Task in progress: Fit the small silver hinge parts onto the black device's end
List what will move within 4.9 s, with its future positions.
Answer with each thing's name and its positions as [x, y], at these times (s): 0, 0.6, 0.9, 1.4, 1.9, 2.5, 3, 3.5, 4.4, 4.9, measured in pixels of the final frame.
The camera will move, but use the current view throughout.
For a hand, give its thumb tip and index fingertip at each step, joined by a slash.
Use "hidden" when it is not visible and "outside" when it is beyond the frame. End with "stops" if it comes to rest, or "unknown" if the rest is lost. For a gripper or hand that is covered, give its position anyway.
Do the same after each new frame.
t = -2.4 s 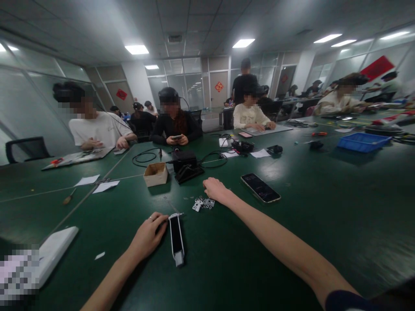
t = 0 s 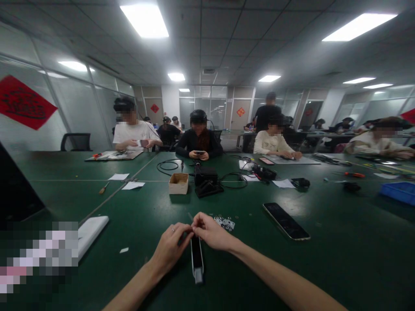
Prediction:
small silver hinge part: [192, 226] [203, 228] [202, 227] hidden hidden hidden hidden hidden hidden hidden
left hand: [191, 234]/[192, 231] [183, 229]/[185, 232] [183, 230]/[187, 234] [186, 229]/[187, 233] [186, 229]/[187, 232] [184, 230]/[188, 234] [184, 230]/[187, 231] [185, 232]/[188, 234] [185, 237]/[186, 237] [183, 236]/[186, 238]
right hand: [193, 229]/[193, 227] [206, 226]/[204, 225] [204, 230]/[203, 233] [238, 205]/[247, 198] [240, 203]/[249, 197] [203, 232]/[200, 232] stops

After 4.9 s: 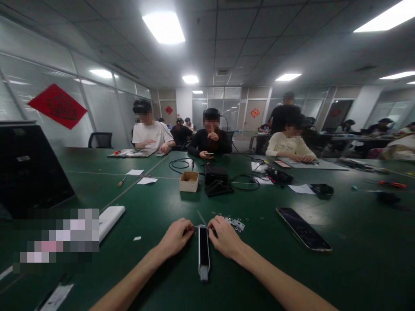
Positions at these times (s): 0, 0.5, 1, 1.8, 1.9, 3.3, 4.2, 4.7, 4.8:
left hand: [192, 231]/[194, 233] [191, 238]/[193, 239] [193, 241]/[193, 242] [189, 243]/[191, 243] [189, 242]/[191, 241] [188, 240]/[188, 242] stops
right hand: [211, 229]/[208, 231] [210, 229]/[208, 230] [211, 229]/[208, 231] [245, 227]/[240, 220] [259, 222]/[255, 215] [238, 234]/[229, 232] [226, 228]/[219, 225] [227, 229]/[218, 228] [227, 229]/[218, 228]

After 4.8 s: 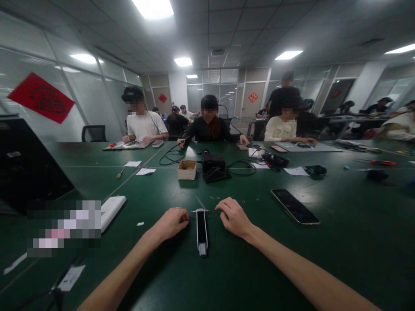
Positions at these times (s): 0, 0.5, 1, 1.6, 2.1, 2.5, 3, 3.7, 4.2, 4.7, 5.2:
left hand: [187, 222]/[188, 222] [185, 231]/[187, 229] [188, 212]/[191, 213] [192, 214]/[194, 214] [193, 213]/[195, 213] [196, 213]/[199, 212] [193, 215]/[195, 212] [194, 214]/[195, 214] stops
right hand: [224, 211]/[216, 211] [223, 211]/[215, 211] [211, 213]/[209, 212] [209, 211]/[207, 212] [209, 211]/[207, 212] [208, 212]/[205, 213] [211, 209]/[210, 206] [239, 201]/[236, 202] [241, 202]/[239, 202] [228, 209]/[227, 209] [229, 209]/[227, 211]

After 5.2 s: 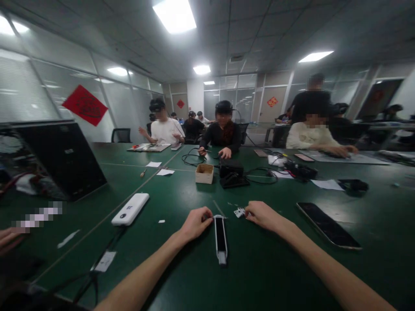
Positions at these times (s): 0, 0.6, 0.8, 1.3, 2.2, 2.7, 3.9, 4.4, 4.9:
small silver hinge part: [245, 212] [247, 213] [249, 212] [249, 210] [226, 215] [226, 215] hidden hidden hidden
right hand: [249, 216]/[247, 218] [250, 217]/[248, 218] [251, 218]/[251, 221] [251, 222]/[255, 225] [229, 218]/[226, 215] [230, 217]/[224, 215] [232, 215]/[228, 210] [251, 207]/[247, 207] [259, 211]/[257, 211]

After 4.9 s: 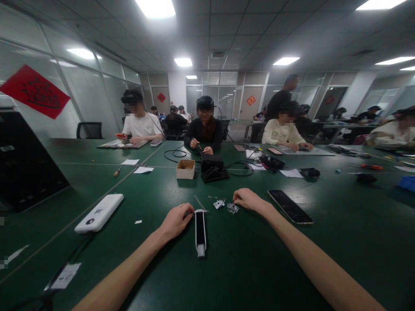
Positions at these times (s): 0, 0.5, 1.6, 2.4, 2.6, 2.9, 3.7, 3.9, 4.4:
small silver hinge part: hidden hidden [236, 206] [209, 210] [207, 210] stops
right hand: [236, 203]/[234, 203] [237, 203]/[237, 204] [236, 208]/[240, 208] [211, 211]/[209, 209] [209, 213]/[207, 212] [209, 213]/[206, 212] stops

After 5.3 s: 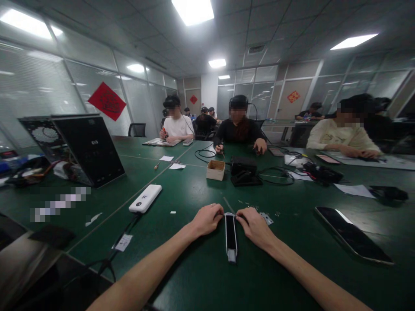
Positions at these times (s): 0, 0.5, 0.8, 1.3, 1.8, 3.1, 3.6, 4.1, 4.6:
small silver hinge part: hidden hidden hidden hidden hidden [258, 210] [249, 205] [234, 212] [231, 213]
left hand: [220, 216]/[223, 216] [220, 215]/[222, 215] [220, 215]/[223, 215] [221, 215]/[223, 215] [221, 214]/[223, 215] [221, 214]/[223, 215] [220, 214]/[223, 215] [221, 214]/[224, 214] [229, 217]/[232, 215]
right hand: [238, 216]/[235, 218] [237, 216]/[233, 217] [235, 216]/[232, 216] [255, 201]/[252, 201] [257, 210]/[250, 211] [261, 210]/[259, 212] [252, 207]/[250, 205] [238, 213]/[232, 212] [235, 217]/[230, 212]

